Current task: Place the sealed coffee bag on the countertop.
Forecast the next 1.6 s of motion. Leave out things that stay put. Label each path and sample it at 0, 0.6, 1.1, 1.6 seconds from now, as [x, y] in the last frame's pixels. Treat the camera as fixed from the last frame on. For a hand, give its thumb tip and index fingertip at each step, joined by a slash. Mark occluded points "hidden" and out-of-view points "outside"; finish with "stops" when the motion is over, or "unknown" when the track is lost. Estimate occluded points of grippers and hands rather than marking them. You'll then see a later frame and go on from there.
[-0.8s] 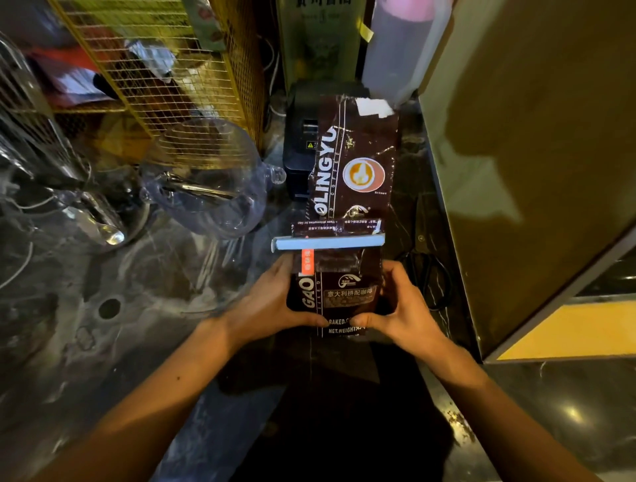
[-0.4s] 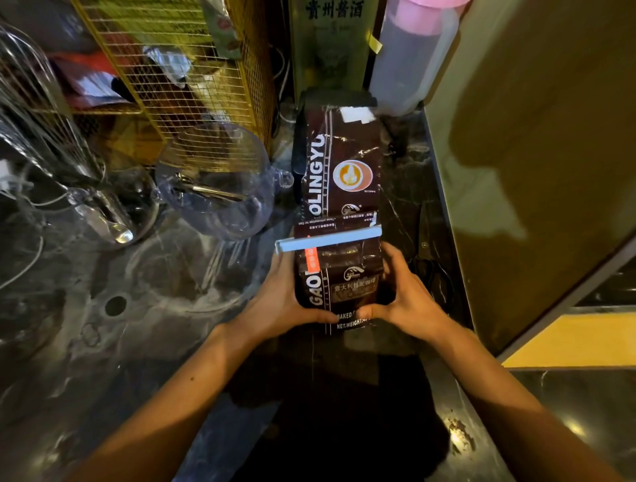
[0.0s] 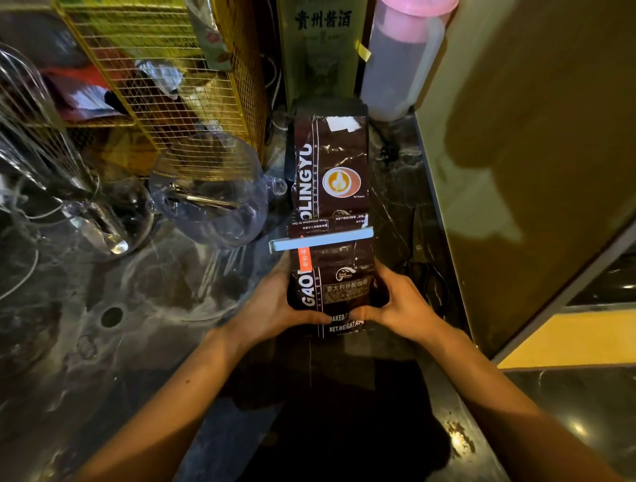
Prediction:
brown coffee bag with blue sealing clip: [332, 275] [328, 242] [328, 241] [325, 246]
tall brown coffee bag with white sticker: [331, 171] [325, 133] stops
left hand: [332, 321]/[315, 252] [330, 281]/[300, 212] [326, 270]/[304, 214] [326, 279]/[294, 211]
right hand: [350, 317]/[353, 256] [334, 275]/[355, 209] [332, 264]/[351, 209] [335, 266]/[355, 210]

